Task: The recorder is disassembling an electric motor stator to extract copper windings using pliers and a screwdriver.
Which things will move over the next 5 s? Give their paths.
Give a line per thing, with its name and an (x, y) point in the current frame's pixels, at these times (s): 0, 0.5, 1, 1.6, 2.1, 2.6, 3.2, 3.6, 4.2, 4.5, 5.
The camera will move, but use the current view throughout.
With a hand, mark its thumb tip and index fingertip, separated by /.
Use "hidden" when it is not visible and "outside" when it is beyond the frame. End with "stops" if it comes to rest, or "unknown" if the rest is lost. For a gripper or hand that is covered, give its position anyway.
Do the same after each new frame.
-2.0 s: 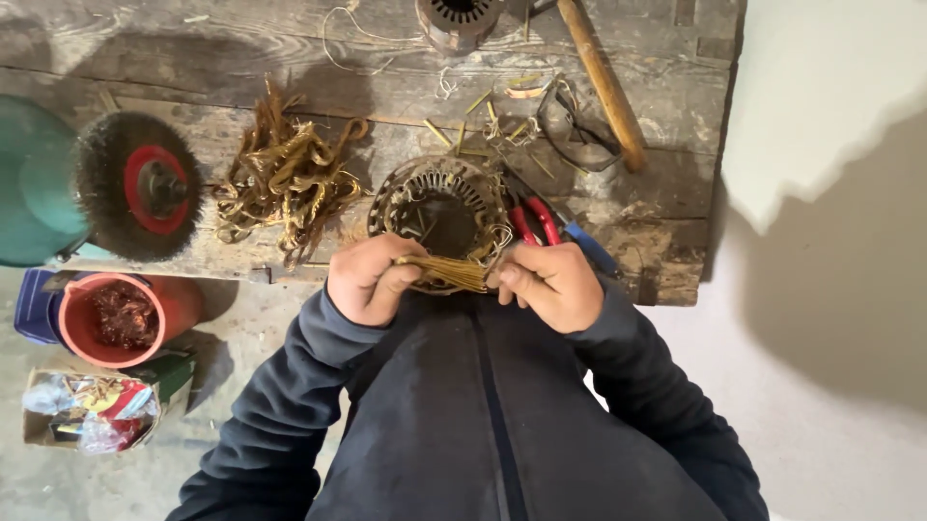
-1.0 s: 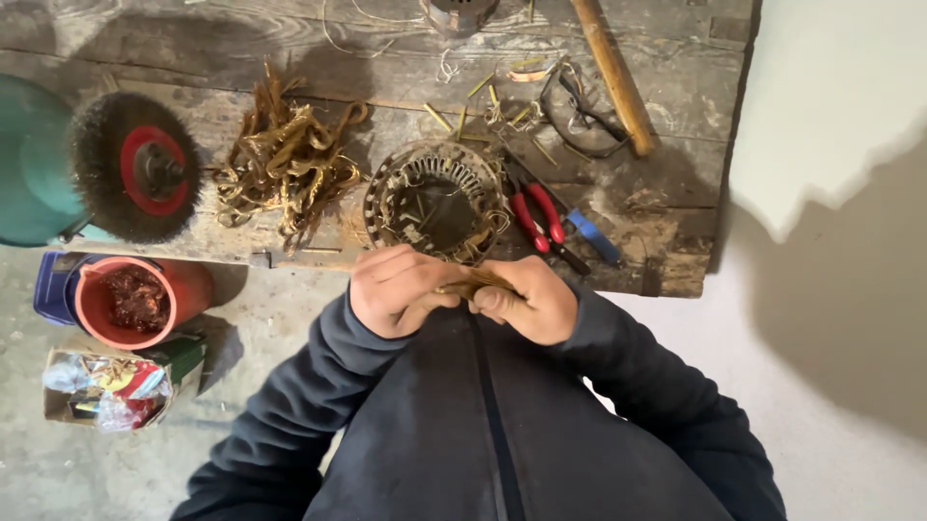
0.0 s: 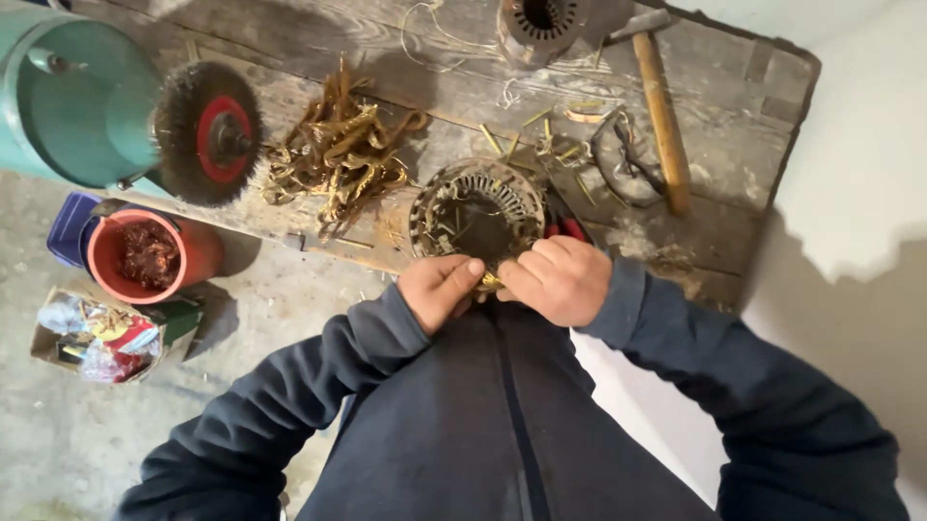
blue-handled screwdriver: (596, 250) (596, 250) (592, 247) (588, 244) (590, 262) (632, 273) (613, 237) (615, 248) (626, 234) (622, 244) (633, 249)
copper winding bundle: (488, 279) (480, 268) (412, 215) (314, 173) hidden hidden hidden hidden hidden hidden hidden
left hand: (476, 266)/(475, 289) (475, 284)/(458, 291) (394, 225)/(394, 220) (329, 166)/(313, 134) (322, 159)/(318, 141) (485, 187)/(486, 157) (489, 190)/(484, 164) (490, 189)/(482, 162) (485, 178)/(478, 159) (485, 174)/(476, 159) (471, 176)/(480, 152)
right hand: (503, 293)/(505, 271) (482, 287)/(490, 266) (507, 246)/(523, 200) (570, 253)/(593, 234) (591, 272)/(603, 256) (650, 285)/(643, 255) (628, 239)/(633, 221) (632, 249)/(643, 240) (627, 244)/(647, 227) (620, 257)/(665, 243) (633, 266)/(676, 250)

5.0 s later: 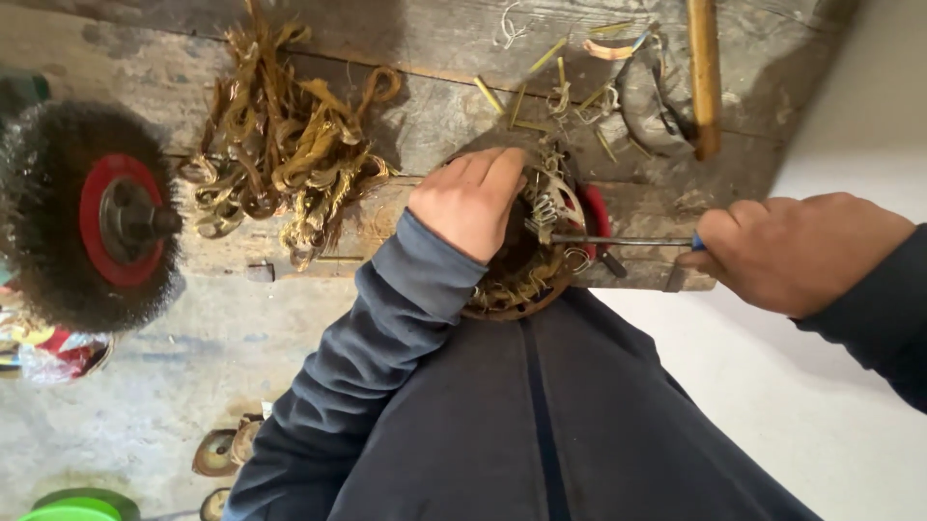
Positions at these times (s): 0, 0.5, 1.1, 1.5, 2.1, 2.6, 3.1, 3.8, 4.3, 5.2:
round motor stator with windings: (521, 239) (501, 214) (489, 176) (529, 210) (533, 237) (593, 263) stops
blue-handled screwdriver: (694, 242) (678, 259) (643, 254) (610, 243) (655, 206) (679, 240) stops
copper winding bundle: hidden hidden hidden hidden (561, 258) (553, 248) (550, 245) (563, 274) (533, 315) (625, 306)
left hand: (506, 181)/(517, 150) (504, 178)/(506, 146) (490, 170)/(494, 137) (517, 209)/(552, 166) (570, 257)/(578, 228) (570, 269)/(574, 241) (555, 266)/(562, 224) (574, 284)/(550, 279) (541, 323)/(528, 302) (621, 327)/(597, 302)
right hand: (695, 266)/(744, 244) (669, 283)/(714, 261) (648, 282)/(650, 263) (610, 252)/(616, 226) (634, 207)/(657, 207) (592, 283)/(651, 245) (561, 270)/(611, 202) (612, 285)/(614, 257) (550, 335)/(574, 312) (639, 297)/(667, 308)

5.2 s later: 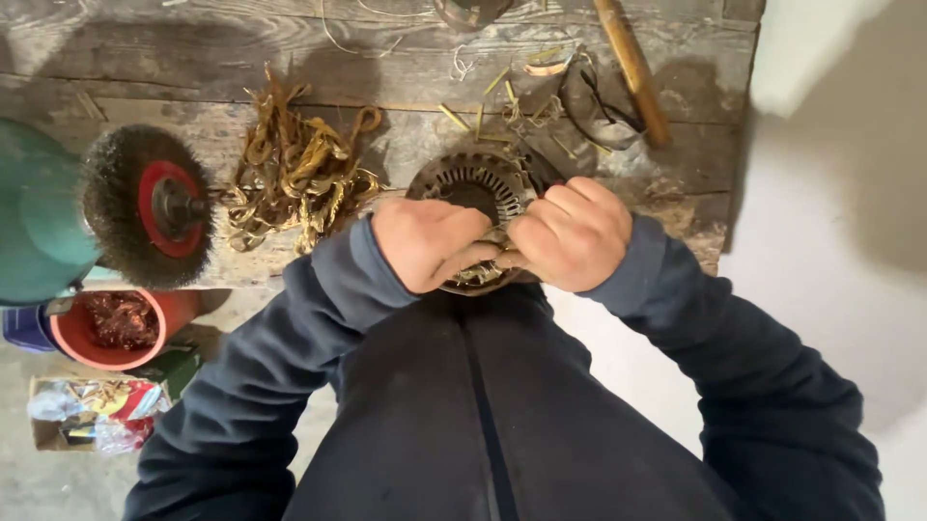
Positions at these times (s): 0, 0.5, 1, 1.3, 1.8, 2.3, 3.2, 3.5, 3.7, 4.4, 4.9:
round motor stator with windings: (472, 214) (472, 214) (472, 214) (472, 214) (482, 212) (490, 193) (487, 203) (499, 207) (496, 211) (487, 214) (487, 218)
blue-handled screwdriver: (581, 205) (581, 205) (588, 203) (588, 199) (603, 200) (633, 288) (617, 237) (657, 221) (631, 224) (633, 251) (625, 269)
copper winding bundle: (495, 242) (441, 245) hidden hidden hidden hidden hidden hidden hidden hidden hidden
left hand: (493, 259)/(469, 240) (397, 263)/(408, 251) (309, 189)/(285, 157) (360, 202)/(344, 163) (500, 225)/(505, 207) (482, 209)/(485, 206) (474, 237)/(475, 230) (499, 249)/(489, 228) (504, 240)/(487, 233) (490, 240)/(472, 243) (486, 243)/(469, 251)
right hand: (512, 235)/(535, 238) (491, 229)/(474, 290) (577, 204)/(592, 190) (576, 206)/(594, 186) (593, 209)/(606, 195) (636, 306)/(628, 277) (626, 253)/(623, 223) (663, 243)/(624, 199) (641, 239)/(616, 200) (644, 263)/(685, 256) (622, 288)/(653, 284)

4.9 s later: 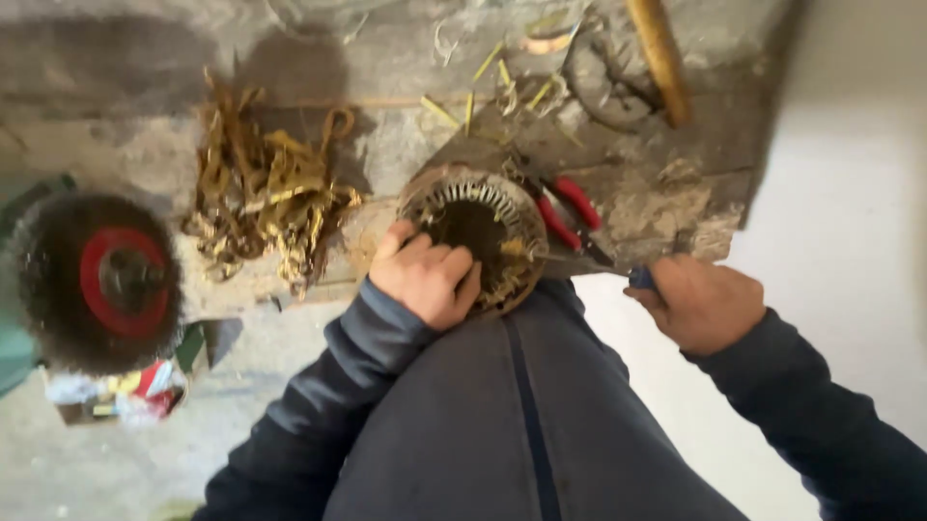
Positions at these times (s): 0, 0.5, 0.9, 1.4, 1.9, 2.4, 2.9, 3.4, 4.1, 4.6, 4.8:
round motor stator with windings: (472, 240) (469, 237) (461, 237) (461, 240) (468, 247) (477, 240) (458, 239) (452, 246) (476, 263) stops
blue-handled screwdriver: (632, 274) (614, 266) (593, 260) (577, 250) (661, 242) (642, 208) (647, 216) stops
copper winding bundle: (514, 249) (514, 249) (532, 267) (537, 272) (533, 273) (540, 259) (535, 253) (484, 294) (495, 316) (497, 332) (502, 316)
left hand: (474, 264)/(455, 275) (472, 266)/(472, 224) (529, 281)/(534, 245) (536, 279)/(526, 262) (529, 287)/(530, 264) (563, 286)/(531, 217) (526, 254)/(524, 239) (469, 314)/(462, 299) (484, 318)/(475, 305) (479, 357)/(496, 311) (486, 301)/(486, 322)
right hand: (628, 293)/(663, 288) (607, 286)/(650, 277) (578, 264)/(595, 245) (570, 259)/(578, 242) (655, 253)/(670, 243) (639, 221)/(660, 206) (532, 268)/(543, 228) (518, 264)/(534, 218) (490, 339)/(516, 311) (508, 316)/(526, 297) (498, 328)/(508, 300)

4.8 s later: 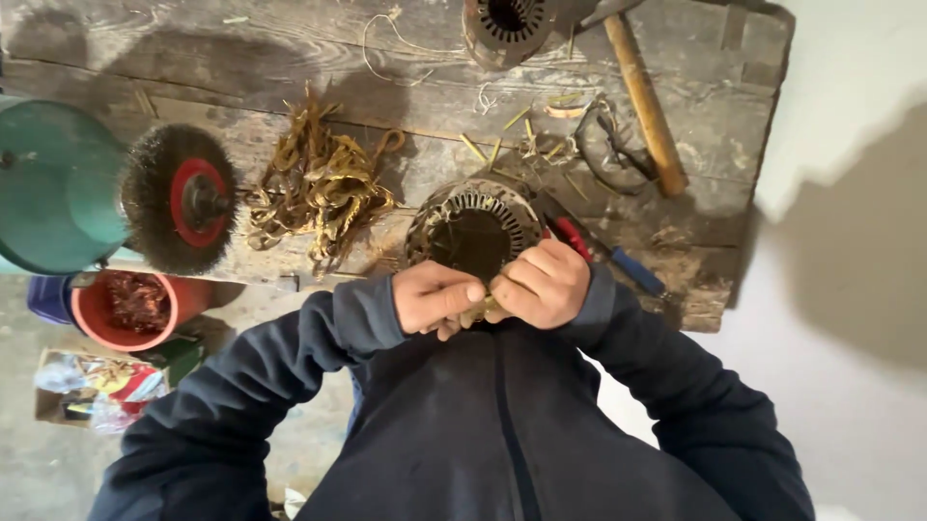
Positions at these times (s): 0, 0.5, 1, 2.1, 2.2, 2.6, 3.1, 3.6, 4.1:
blue-handled screwdriver: (613, 252) (613, 252) (613, 252) (613, 252) (613, 252) (613, 252) (616, 260) (619, 267) (635, 262)
copper winding bundle: (490, 305) (476, 306) (491, 293) (471, 277) (479, 280) (477, 291) hidden hidden hidden
left hand: (478, 291)/(474, 320) (474, 319)/(474, 301) (473, 302)/(473, 277) (451, 265)/(454, 280) (460, 271)/(463, 290) (473, 304)/(466, 278) (326, 215)/(307, 180) (421, 265)/(421, 217) (408, 316)/(418, 275)
right hand: (484, 312)/(497, 284) (484, 314)/(502, 315) (517, 285)/(503, 269) (466, 296)/(477, 246) (463, 304)/(480, 245) (495, 289)/(502, 302) (548, 244)/(552, 214) (608, 274)/(632, 245) (629, 274)/(640, 256)

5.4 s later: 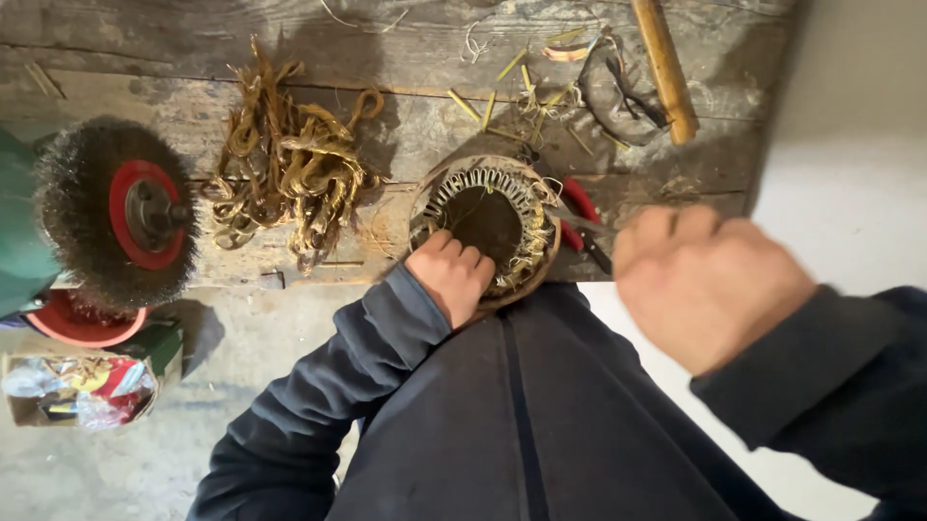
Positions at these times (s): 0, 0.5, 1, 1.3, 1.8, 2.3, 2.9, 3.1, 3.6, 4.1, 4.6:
round motor stator with windings: (484, 229) (485, 228) (488, 226) (485, 230) (488, 227) (496, 215) (495, 245) (495, 243) (484, 244) (502, 221) (502, 221)
blue-handled screwdriver: (626, 237) (658, 206) (670, 203) (672, 209) (659, 190) (684, 193) (637, 221) (639, 214) (662, 212) stops
copper winding bundle: hidden hidden (534, 218) (534, 218) (534, 218) (534, 218) (538, 233) (539, 231) (563, 222) (557, 252) (540, 298)
left hand: (475, 281)/(468, 277) (475, 282)/(468, 280) (476, 280)/(468, 278) (475, 281)/(471, 277) (476, 278)/(471, 276) (479, 294)/(519, 243) (516, 231)/(525, 220) (521, 220)/(528, 215) (537, 209)/(569, 181) (546, 249)/(578, 209) (529, 283)/(556, 271)
right hand: (664, 252)/(678, 239) (670, 223)/(703, 200) (670, 220)/(704, 192) (661, 230)/(692, 203) (659, 201)/(679, 181) (673, 209)/(696, 188) (626, 225)/(635, 227) (620, 214)/(638, 212) (528, 250)/(548, 186) (587, 279)/(538, 219) (565, 262)/(510, 295)

